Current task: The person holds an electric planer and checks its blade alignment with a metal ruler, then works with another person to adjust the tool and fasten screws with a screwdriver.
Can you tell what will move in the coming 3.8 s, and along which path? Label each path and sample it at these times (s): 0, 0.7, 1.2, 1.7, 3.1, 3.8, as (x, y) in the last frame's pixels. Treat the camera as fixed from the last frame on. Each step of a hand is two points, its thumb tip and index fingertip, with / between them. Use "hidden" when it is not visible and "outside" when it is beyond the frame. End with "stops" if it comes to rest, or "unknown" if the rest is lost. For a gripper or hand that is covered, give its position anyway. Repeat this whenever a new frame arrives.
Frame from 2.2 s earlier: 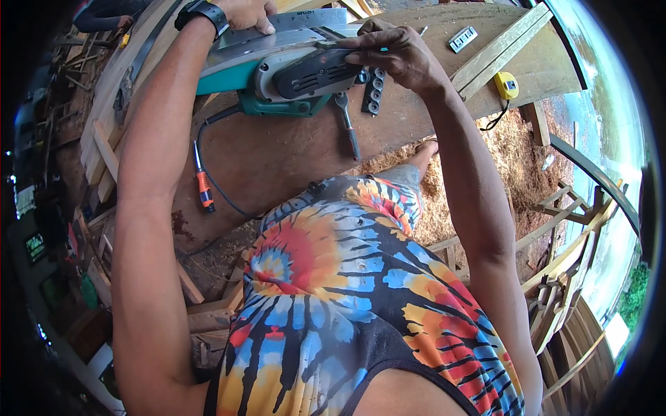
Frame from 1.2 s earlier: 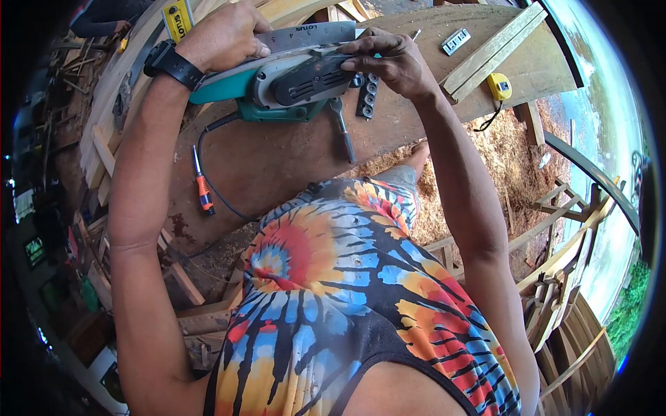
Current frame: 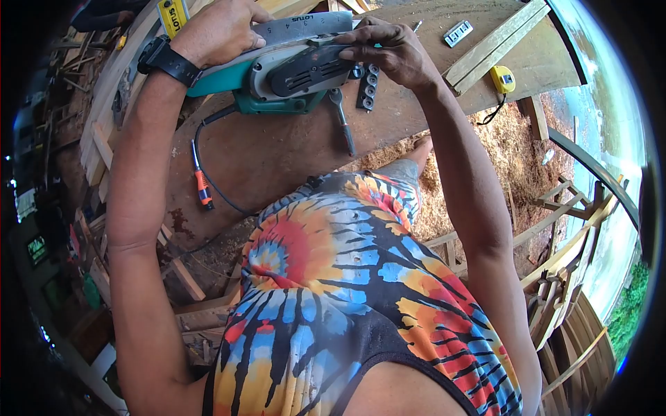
metal try square with yellow handle: (275, 29) (273, 29) (273, 29) (274, 29) (230, 153) (207, 129)
teal electric planer: (279, 73) (278, 72) (278, 72) (279, 71) (274, 63) (263, 54)
left hand: (261, 43)/(262, 19) (261, 45)/(262, 22) (260, 44)/(264, 22) (262, 43)/(262, 22) (224, 124)/(221, 128) (213, 82)/(184, 52)
right hand: (347, 55)/(337, 42) (347, 54)/(334, 43) (345, 54)/(342, 52) (344, 54)/(341, 47) (352, 43)/(345, 32) (414, 34)/(419, 38)

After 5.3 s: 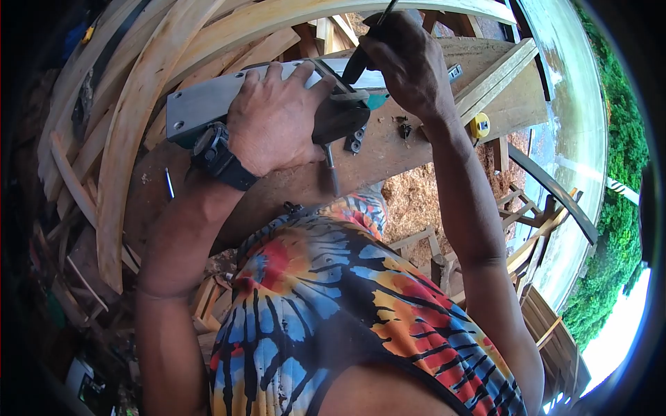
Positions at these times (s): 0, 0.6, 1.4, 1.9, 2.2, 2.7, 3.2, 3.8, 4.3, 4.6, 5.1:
dark-handled screwdriver: (369, 44) (367, 41) (361, 41) (339, 20) (339, 21) (335, 26) (372, 29) (360, 40) (419, 82) (409, 94) (411, 81)
right hand: (365, 41)/(371, 33) (361, 43)/(368, 37) (359, 42)/(364, 33) (334, 24)/(343, 15) (334, 26)/(344, 19) (331, 29)/(342, 17) (367, 29)/(372, 27) (361, 46)/(369, 38) (417, 77)/(422, 74) (403, 89)/(414, 88) (367, 130)/(361, 103)

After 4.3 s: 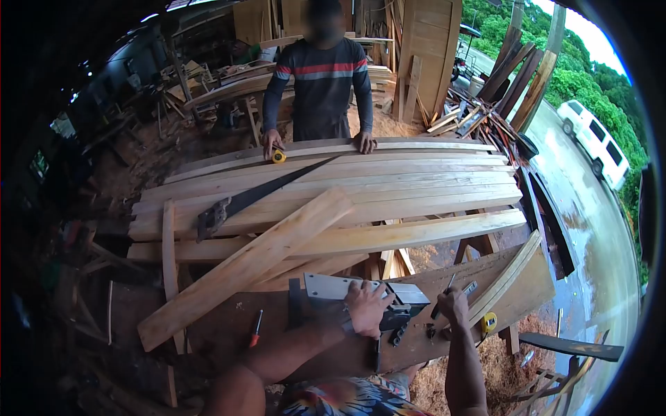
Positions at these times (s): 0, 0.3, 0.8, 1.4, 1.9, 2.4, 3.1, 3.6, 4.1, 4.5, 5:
metal try square with yellow handle: (295, 298) (295, 298) (295, 298) (295, 298) (295, 298) (297, 329) (231, 238) (359, 244) (366, 261) stops
teal electric planer: (362, 302) (362, 300) (360, 299) (359, 303) (362, 310) (360, 308) (368, 308) (366, 311) stops
left hand: (374, 335)/(391, 294) (374, 336)/(391, 296) (373, 335)/(389, 296) (373, 329)/(392, 298) (292, 275)/(278, 259) (310, 332)/(301, 320) (245, 258)/(222, 225) (349, 256)/(360, 244) (356, 268)/(362, 260) (355, 269)/(359, 257) (355, 268)/(357, 252)
right hand: (442, 294)/(446, 292) (433, 304)/(441, 303) (405, 325)/(405, 310) (401, 320)/(402, 308) (401, 320)/(402, 308) (401, 321)/(404, 311) (402, 318)/(403, 309) (400, 317)/(402, 313) (399, 315)/(411, 320) (400, 318)/(400, 305) (400, 317)/(400, 305)

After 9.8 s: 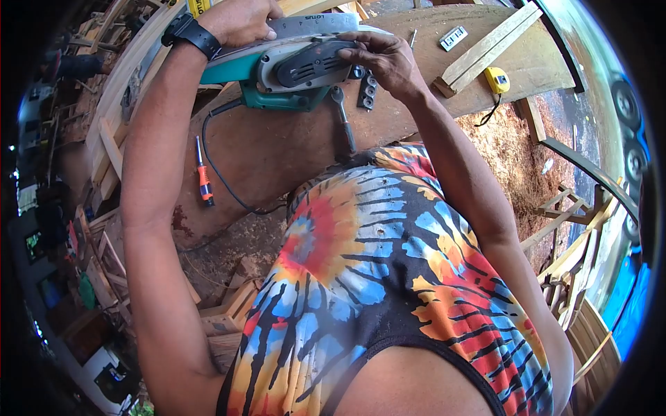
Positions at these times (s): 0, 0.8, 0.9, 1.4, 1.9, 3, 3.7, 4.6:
metal try square with yellow handle: (287, 27) (284, 27) (285, 26) (285, 26) (283, 25) (229, 152) (227, 183) (227, 183)
dark-handled screwdriver: (412, 41) (412, 41) (412, 41) (412, 41) (412, 41) (412, 41) outside outside
teal electric planer: (287, 69) (287, 69) (287, 68) (287, 67) (286, 67) (286, 67) (286, 67) (265, 83)
left hand: (269, 36)/(271, 18) (270, 38)/(271, 22) (270, 38)/(272, 22) (271, 38)/(273, 19) (269, 38)/(273, 20) (228, 126)/(225, 126) (181, 78)/(177, 74) (352, 104)/(337, 59)
right hand: (344, 53)/(339, 38) (344, 52)/(337, 39) (344, 52)/(337, 39) (342, 53)/(336, 38) (342, 53)/(340, 40) (420, 49)/(424, 43) (443, 16)/(437, 21) (317, 12)/(329, 5)

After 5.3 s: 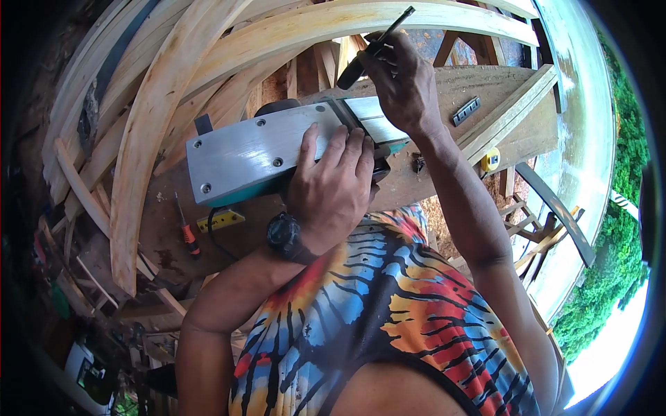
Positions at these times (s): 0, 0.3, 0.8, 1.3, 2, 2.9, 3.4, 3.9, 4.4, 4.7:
metal try square with yellow handle: (221, 217) (221, 217) (221, 217) (221, 217) (221, 217) (203, 142) (135, 147) (298, 47) (309, 62) (311, 66)
dark-handled screwdriver: (373, 50) (364, 62) (422, 95) (409, 108) (431, 103) (423, 88) (419, 82) stops
teal electric planer: (293, 151) (297, 151) (305, 153) (306, 153) (292, 126) (292, 126) (302, 112) (320, 127) stops
left hand: (374, 179)/(366, 138) (379, 181)/(369, 141) (382, 179)/(368, 134) (383, 178)/(359, 119) (169, 146)/(150, 137) (226, 152)/(205, 148) (158, 143)/(147, 146) (256, 39)/(264, 21) (267, 52)/(271, 28) (269, 51)/(273, 28)
right hand: (363, 61)/(362, 52) (356, 69)/(368, 57) (404, 99)/(414, 85) (397, 115)/(404, 99) (427, 102)/(430, 101) (404, 99)/(404, 92) (377, 118)/(373, 104) (366, 114)/(362, 98) stops

